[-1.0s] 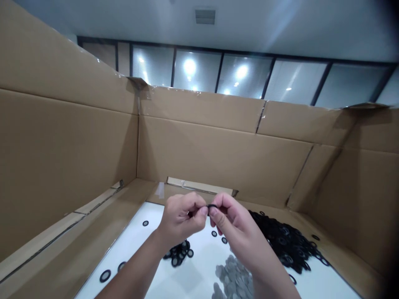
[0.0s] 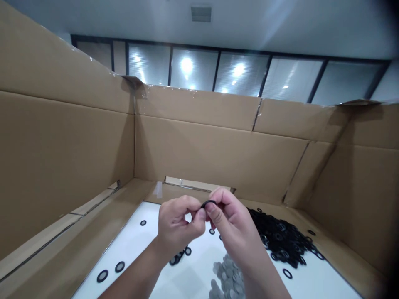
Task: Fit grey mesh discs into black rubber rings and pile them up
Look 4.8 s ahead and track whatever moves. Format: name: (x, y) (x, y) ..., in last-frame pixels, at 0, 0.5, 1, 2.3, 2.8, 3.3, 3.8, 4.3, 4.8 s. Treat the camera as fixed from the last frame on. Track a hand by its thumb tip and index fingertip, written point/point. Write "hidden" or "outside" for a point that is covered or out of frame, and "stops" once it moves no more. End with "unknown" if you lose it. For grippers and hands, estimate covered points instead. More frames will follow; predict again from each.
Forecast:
black rubber ring with grey mesh: (208, 205) (214, 199) (208, 203) (201, 201) (204, 205) (205, 198) (207, 205) (213, 203) (209, 200)
left hand: (202, 210)/(202, 219) (209, 206)/(206, 215) (205, 206)/(203, 212) (207, 202)/(196, 208) (208, 205)/(196, 210) (209, 198)/(206, 202) (212, 204)/(201, 212) (211, 204)/(211, 209) (209, 201)/(206, 202)
right hand: (208, 200)/(211, 214) (215, 195)/(216, 208) (210, 195)/(211, 211) (209, 195)/(208, 218) (212, 199)/(211, 218) (214, 197)/(210, 216) (214, 199)/(213, 222) (220, 194)/(220, 217) (216, 192)/(214, 215)

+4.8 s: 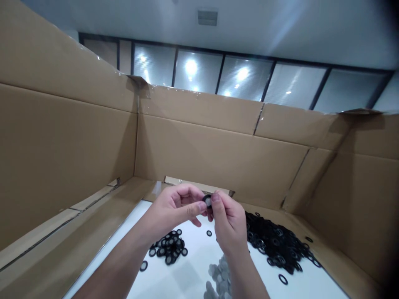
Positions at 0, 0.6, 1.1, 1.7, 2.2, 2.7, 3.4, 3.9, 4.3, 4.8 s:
black rubber ring with grey mesh: (208, 201) (204, 200) (204, 199) (203, 199) (205, 201) (208, 204) (197, 195) (200, 199) stops
left hand: (208, 202)/(205, 203) (207, 200)/(199, 208) (207, 198)/(198, 206) (204, 194)/(201, 200) (205, 198)/(199, 211) (205, 199)/(200, 211) (200, 194)/(194, 199) (204, 197)/(198, 202) stops
right hand: (215, 194)/(212, 216) (210, 195)/(214, 213) (210, 195)/(213, 212) (208, 198)/(212, 217) (212, 195)/(214, 218) (213, 198)/(215, 219) (200, 203)/(197, 190) (198, 203)/(196, 193) (198, 203)/(196, 194) (198, 201)/(201, 197)

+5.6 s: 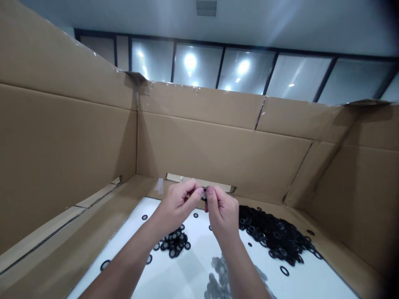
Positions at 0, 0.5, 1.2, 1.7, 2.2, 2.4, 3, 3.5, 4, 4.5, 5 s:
black rubber ring with grey mesh: (204, 194) (208, 197) (213, 194) (201, 192) (200, 191) (201, 192) (197, 190) (181, 227) hidden hidden hidden
black rubber ring: hidden hidden hidden hidden hidden hidden hidden hidden (261, 238) (225, 241) (217, 225)
left hand: (202, 189)/(198, 203) (204, 193)/(204, 205) (213, 194)/(210, 199) (205, 191)/(201, 195) (205, 191)/(200, 196) (205, 191)/(199, 197) (200, 191)/(194, 194) (180, 232)/(179, 228) (191, 231)/(190, 229) (222, 243)/(225, 246) (213, 222)/(214, 226)
right hand: (210, 189)/(209, 208) (213, 190)/(213, 210) (220, 188)/(217, 207) (206, 198)/(199, 186) (201, 197)/(199, 187) (201, 194)/(203, 190) (207, 192)/(216, 177) (259, 236)/(255, 232) (253, 238)/(256, 237) (228, 237)/(218, 244) outside/(203, 294)

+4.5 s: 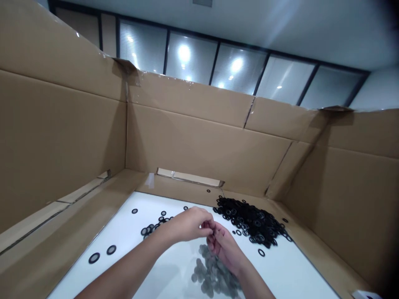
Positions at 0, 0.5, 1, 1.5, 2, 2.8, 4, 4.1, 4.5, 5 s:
black rubber ring: (212, 230) (205, 215) (204, 204) (200, 180) (201, 184) (202, 182) (193, 191) (191, 191) (196, 183) (197, 182)
grey mesh disc: hidden hidden (205, 264) (202, 185) (202, 185) (202, 183) (194, 192) (191, 192) (196, 183) (197, 183)
left hand: (209, 232)/(212, 234) (202, 212)/(202, 216) (201, 202)/(200, 205) (198, 180)/(194, 183) (200, 185)/(195, 186) (199, 186)/(199, 189) (189, 194)/(188, 194) (188, 193)/(188, 192) (195, 182)/(192, 183) (195, 178)/(194, 183)
right hand: (215, 226)/(206, 233) (201, 283)/(191, 278) (199, 276)/(197, 272) (204, 185)/(205, 186) (201, 185)/(200, 188) (201, 179)/(199, 187) (193, 188)/(198, 200) (190, 189)/(195, 201) (193, 181)/(194, 189) (197, 180)/(202, 191)

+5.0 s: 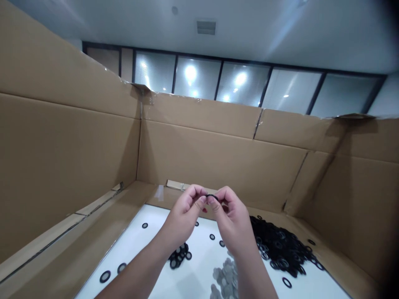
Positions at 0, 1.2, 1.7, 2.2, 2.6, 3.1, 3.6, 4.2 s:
black rubber ring: (211, 198) (206, 198) (204, 201) (205, 208) (205, 204) (207, 203) (211, 203) (212, 199)
grey mesh disc: (211, 199) (206, 199) (204, 201) (205, 208) (205, 204) (207, 204) (211, 203) (213, 200)
left hand: (209, 194)/(208, 198) (210, 198)/(209, 204) (209, 201)/(204, 205) (209, 211)/(201, 214) (210, 204)/(206, 208) (213, 204)/(210, 208) (214, 202)/(212, 208) (214, 198)/(211, 202)
right hand: (211, 195)/(216, 207) (214, 195)/(212, 213) (212, 197)/(210, 213) (211, 200)/(215, 219) (212, 198)/(209, 215) (213, 197)/(215, 217) (218, 197)/(221, 216) (223, 196)/(213, 209)

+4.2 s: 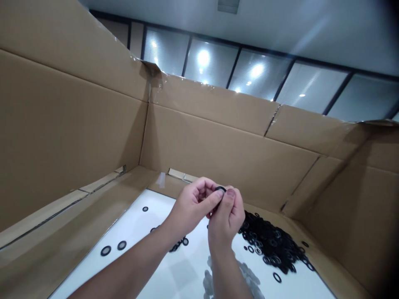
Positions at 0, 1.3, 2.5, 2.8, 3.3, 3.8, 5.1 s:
black rubber ring: (220, 192) (214, 194) (214, 188) (208, 189) (211, 187) (210, 203) (219, 192)
grey mesh disc: (220, 193) (214, 194) (214, 188) (208, 189) (211, 188) (210, 203) (219, 192)
left hand: (223, 192)/(218, 195) (219, 198)/(212, 201) (216, 190)/(211, 194) (211, 185)/(203, 195) (212, 185)/(204, 195) (209, 195)/(202, 206) (218, 190)/(212, 200)
right hand: (231, 190)/(219, 203) (221, 188)/(218, 208) (222, 186)/(219, 204) (215, 186)/(216, 203) (216, 185)/(214, 201) (217, 188)/(218, 209) (226, 186)/(223, 204)

